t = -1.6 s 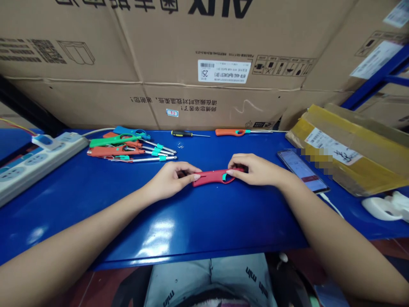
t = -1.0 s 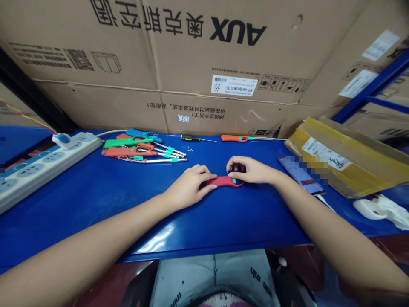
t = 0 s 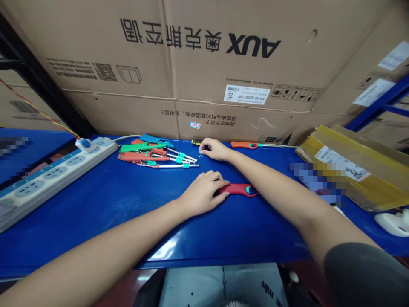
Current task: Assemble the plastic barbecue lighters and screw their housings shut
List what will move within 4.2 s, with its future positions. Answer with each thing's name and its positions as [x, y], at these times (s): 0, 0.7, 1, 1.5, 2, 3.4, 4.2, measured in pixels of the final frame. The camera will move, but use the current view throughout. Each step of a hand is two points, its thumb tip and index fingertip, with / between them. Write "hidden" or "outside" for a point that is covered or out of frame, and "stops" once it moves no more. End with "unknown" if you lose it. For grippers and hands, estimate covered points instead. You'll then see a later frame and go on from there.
red barbecue lighter: [241, 189] [255, 188] stops
small silver screw: [201, 151] [228, 168] [231, 174] [228, 179] stops
left hand: [229, 193]/[231, 186] [232, 188]/[231, 180] [230, 180]/[228, 178] stops
right hand: [201, 152]/[201, 153] [229, 167]/[231, 168] [234, 173]/[234, 175] [231, 177]/[230, 180] stops

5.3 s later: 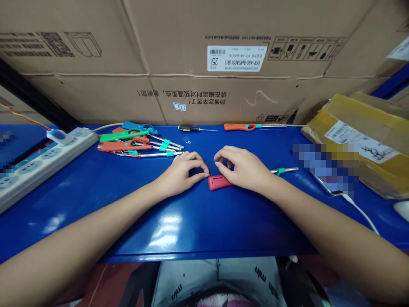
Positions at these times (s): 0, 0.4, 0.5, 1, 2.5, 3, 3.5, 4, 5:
black and yellow screwdriver: [193, 129] [193, 129] [193, 129] [193, 129] [212, 130] [246, 140] [231, 158] [243, 170] [251, 137]
small silver screw: [208, 175] [206, 164] [206, 164] [209, 164] stops
left hand: [209, 173]/[209, 174] [208, 160]/[205, 159] [208, 161]/[205, 155] [210, 163]/[205, 155] [211, 165]/[206, 159] stops
right hand: [219, 163]/[215, 164] [212, 168]/[207, 165] [211, 167]/[208, 163] [210, 161]/[214, 164] [227, 111]/[230, 117] [248, 110]/[255, 118] [228, 145]/[231, 155] [246, 168]/[243, 159] [260, 116]/[251, 129]

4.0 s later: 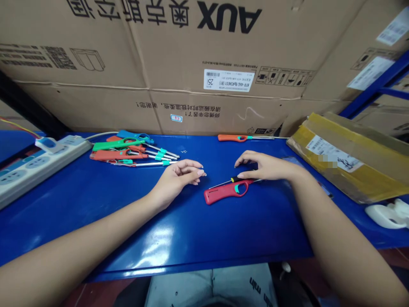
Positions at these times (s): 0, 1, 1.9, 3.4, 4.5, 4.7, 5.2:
black and yellow screwdriver: [236, 179] [243, 149] [241, 149] [250, 140] [231, 165] [230, 165] [228, 168]
small silver screw: [205, 174] [207, 174] [207, 175] [202, 170] [207, 191] stops
left hand: [206, 173]/[202, 168] [208, 174]/[203, 169] [207, 175]/[204, 171] [212, 202]/[217, 187] stops
right hand: [239, 177]/[236, 168] [251, 133]/[243, 142] [245, 137]/[240, 145] [254, 134]/[253, 126] [225, 169]/[225, 146] [224, 171]/[224, 147] [223, 175]/[220, 149]

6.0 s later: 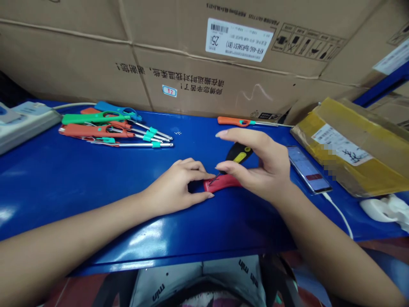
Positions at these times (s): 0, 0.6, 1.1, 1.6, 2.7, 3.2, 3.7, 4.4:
black and yellow screwdriver: [234, 159] [234, 161] [230, 157] [231, 161] [226, 158] [227, 162] stops
right hand: [226, 164]/[216, 131] [223, 171]/[216, 137] [234, 159]/[216, 128] [224, 173]/[217, 133] [223, 171]/[217, 134] [227, 176]/[214, 138] [227, 172]/[213, 145] [228, 171]/[214, 133]

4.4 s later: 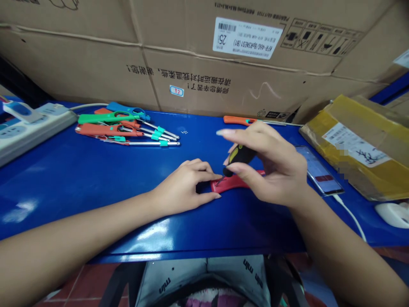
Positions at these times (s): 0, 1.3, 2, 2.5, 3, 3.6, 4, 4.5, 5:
red barbecue lighter: [239, 181] [239, 180] [240, 181] [240, 180] [240, 181] [240, 183] [241, 188] [235, 187] [232, 187]
black and yellow screwdriver: hidden hidden hidden hidden hidden hidden hidden [243, 127] [225, 144]
left hand: [219, 195]/[223, 183] [219, 195]/[223, 183] [220, 195]/[221, 185] [220, 194]/[221, 185] [220, 194]/[222, 184] [219, 195]/[222, 187] [219, 195]/[222, 186] [211, 198]/[217, 183] [216, 196]/[219, 181]
right hand: [235, 168]/[222, 132] [242, 167]/[222, 133] [226, 177]/[214, 147] [233, 169]/[214, 144] [235, 169]/[213, 147] [223, 177]/[210, 155] [228, 169]/[219, 145] [238, 131]/[250, 129] [225, 150]/[223, 144]

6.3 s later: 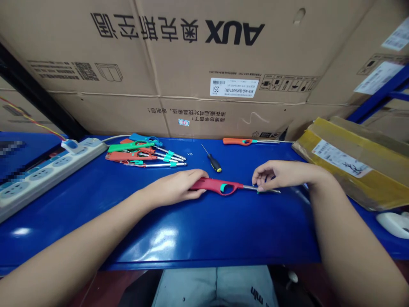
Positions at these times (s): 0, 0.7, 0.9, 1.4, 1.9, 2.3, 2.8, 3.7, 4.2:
red barbecue lighter: [219, 187] [217, 172] [215, 172] [215, 171] [214, 171] [212, 176] [211, 180] [213, 179] [240, 148]
left hand: [203, 192]/[207, 182] [203, 178]/[205, 168] [204, 178]/[205, 169] [203, 177]/[205, 169] [203, 177]/[204, 171] [209, 185]/[206, 176] [208, 189]/[208, 182] [214, 187]/[212, 181] [188, 164]/[189, 164]
right hand: [257, 191]/[255, 187] [244, 174]/[243, 173] [235, 172]/[231, 168] [237, 170]/[235, 173] [237, 169]/[235, 172] [235, 171]/[232, 171] [233, 175]/[230, 175] [217, 190]/[211, 174] [240, 153]/[237, 146]

